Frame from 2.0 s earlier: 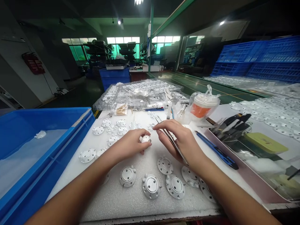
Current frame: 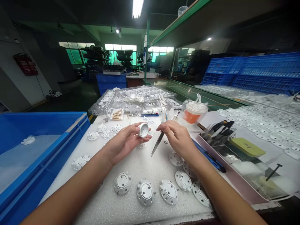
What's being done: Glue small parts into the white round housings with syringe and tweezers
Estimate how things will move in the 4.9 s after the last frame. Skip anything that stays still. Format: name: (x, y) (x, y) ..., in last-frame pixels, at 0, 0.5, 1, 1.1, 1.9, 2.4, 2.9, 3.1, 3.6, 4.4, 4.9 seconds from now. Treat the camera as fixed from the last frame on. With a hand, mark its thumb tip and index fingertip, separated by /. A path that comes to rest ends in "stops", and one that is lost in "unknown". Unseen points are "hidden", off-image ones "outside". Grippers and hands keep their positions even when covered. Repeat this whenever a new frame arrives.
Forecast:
metal tweezers: (158, 142) (162, 136) stops
clear syringe with orange tip: (164, 116) (162, 120) (180, 122) (180, 128) (183, 138) (182, 139) (183, 140) (183, 140) (187, 139) (215, 140) hidden
white round housing: (143, 130) (137, 137) (150, 150) (151, 153) (156, 162) (155, 162) (156, 162) (155, 162) (155, 162) (147, 149) (139, 138)
left hand: (142, 128)/(147, 125) (145, 135)/(147, 132) (163, 152)/(159, 152) (165, 156)/(159, 156) (163, 164)/(166, 167) (162, 164)/(165, 167) (163, 165)/(165, 167) (162, 165)/(166, 167) (162, 164)/(166, 166) (156, 149)/(154, 127) (149, 136)/(142, 117)
right hand: (161, 124)/(158, 129) (157, 127)/(158, 124) (180, 119)/(181, 111) (185, 116)/(177, 116) (199, 113)/(191, 135) (203, 114)/(192, 137) (203, 119)/(194, 140) (202, 119)/(195, 140) (207, 119)/(197, 142) (254, 147)/(221, 134) (168, 121)/(169, 120)

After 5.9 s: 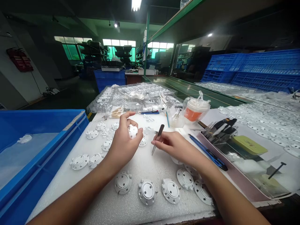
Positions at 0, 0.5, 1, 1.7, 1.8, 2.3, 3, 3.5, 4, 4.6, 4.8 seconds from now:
metal tweezers: (157, 139) (175, 124) (176, 127) (176, 128) (176, 128) (176, 129) (176, 129) (176, 129) (177, 129) (173, 133) (172, 134)
white round housing: (133, 131) (134, 133) (136, 135) (137, 135) (137, 135) (137, 136) (138, 136) (138, 136) (144, 145) (149, 152) (149, 153)
left hand: (140, 127)/(135, 114) (142, 130)/(138, 116) (144, 133)/(140, 118) (145, 134)/(141, 119) (145, 134)/(141, 119) (145, 134)/(142, 119) (145, 134)/(142, 120) (145, 135)/(142, 120) (151, 145)/(150, 128) (154, 153)/(157, 134) (154, 154)/(157, 134)
right hand: (151, 140)/(156, 145) (170, 125)/(171, 129) (173, 129)/(173, 132) (173, 129)/(173, 133) (172, 129)/(173, 133) (172, 131)/(173, 133) (172, 131)/(173, 134) (173, 130)/(173, 134) (171, 133)/(169, 138) (166, 138)/(165, 143) (165, 139)/(164, 144)

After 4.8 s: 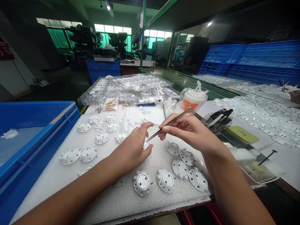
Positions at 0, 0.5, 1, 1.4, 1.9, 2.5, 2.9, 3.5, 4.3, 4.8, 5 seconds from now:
metal tweezers: (169, 124) (170, 124) (181, 114) (169, 125) (171, 124) (171, 126) (179, 120) (187, 121) (172, 116) (167, 116) (168, 114)
white round housing: (145, 144) (145, 144) (138, 132) (141, 136) (141, 135) (141, 135) (140, 134) (135, 134) (132, 144) stops
left hand: (150, 146)/(153, 126) (151, 146)/(154, 126) (149, 134)/(141, 107) (151, 139)/(145, 110) (152, 137)/(145, 110) (151, 136)/(144, 109) (148, 134)/(145, 108) (145, 139)/(145, 116) (131, 150)/(137, 141) (131, 151)/(134, 144) (132, 148)/(132, 139)
right hand: (162, 130)/(161, 136) (163, 131)/(162, 136) (170, 119)/(170, 115) (156, 137)/(165, 133) (156, 137)/(165, 131) (157, 139)/(164, 134) (164, 134)/(175, 131) (170, 126)/(180, 123) (169, 107)/(158, 112) (165, 115)/(165, 117) (166, 113)/(165, 117)

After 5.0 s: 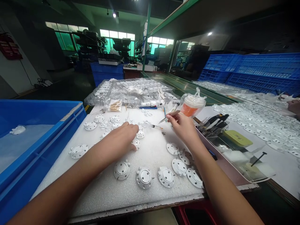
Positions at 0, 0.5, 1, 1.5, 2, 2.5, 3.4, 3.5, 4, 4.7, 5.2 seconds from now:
clear syringe with orange tip: (153, 126) (153, 126) (150, 126) (180, 121) (188, 127) (181, 128) (180, 128) (180, 128) (181, 129) (196, 160) (178, 118)
white round housing: (122, 170) (123, 170) (134, 160) (157, 151) (156, 152) (156, 151) (156, 151) (156, 151) (156, 151) (155, 151) (149, 130)
left hand: (135, 146)/(136, 138) (121, 183)/(128, 162) (136, 168)/(139, 155) (169, 155)/(160, 150) (168, 159)/(152, 155) (166, 158)/(152, 155) (167, 158)/(152, 154) (167, 158)/(152, 155) (169, 158)/(155, 156) (165, 157)/(150, 155) (159, 135)/(154, 135)
right hand: (167, 116)/(166, 119) (164, 117)/(165, 120) (152, 132)/(148, 124) (193, 107)/(184, 116) (218, 103)/(197, 133) (204, 106)/(191, 132) (199, 108)/(190, 131) (198, 108)/(190, 131) (198, 108)/(191, 132) (219, 148)/(186, 159) (184, 111)/(171, 127)

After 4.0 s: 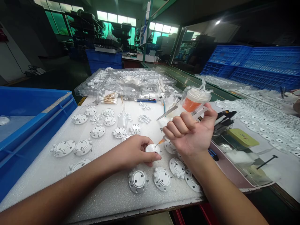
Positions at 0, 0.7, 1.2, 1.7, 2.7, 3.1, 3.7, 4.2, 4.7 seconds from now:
metal tweezers: (167, 112) (167, 112) (168, 112) (168, 112) (173, 112) (170, 114) stops
clear syringe with orange tip: (184, 126) (205, 171) (182, 114) (149, 132) stops
white round housing: (153, 150) (152, 150) (146, 127) (132, 114) (136, 123) stops
left hand: (167, 160)/(151, 157) (163, 158)/(146, 154) (158, 134)/(151, 134) (143, 115)/(138, 117) (147, 119)/(137, 126) (148, 120)/(136, 127) (149, 120)/(137, 126) stops
right hand: (210, 102)/(196, 130) (254, 167)/(191, 167) (192, 105)/(173, 125) (174, 105)/(176, 119) (169, 113)/(170, 118) (166, 115)/(168, 120) stops

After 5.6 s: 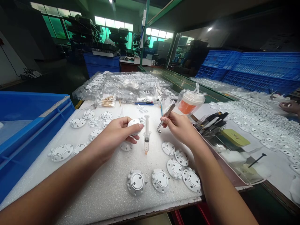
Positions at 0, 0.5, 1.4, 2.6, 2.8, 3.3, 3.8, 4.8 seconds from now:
metal tweezers: (166, 117) (165, 117) (166, 116) (190, 107) (184, 111) (172, 118) (170, 118) (165, 120)
white round housing: (135, 126) (135, 126) (136, 127) (152, 148) (146, 139) (144, 139) (144, 140) (148, 131)
left hand: (146, 124)/(134, 130) (147, 125)/(134, 130) (146, 126)/(138, 132) (161, 151)/(154, 152) (155, 142)/(149, 143) (153, 142)/(147, 144) (153, 141)/(146, 144) (158, 133)/(154, 134)
right hand: (162, 117)/(163, 122) (162, 118)/(163, 124) (162, 117)/(164, 122) (185, 106)/(179, 109) (183, 108)/(176, 111) (166, 117)/(162, 120) (164, 118)/(161, 121) (156, 129)/(160, 123)

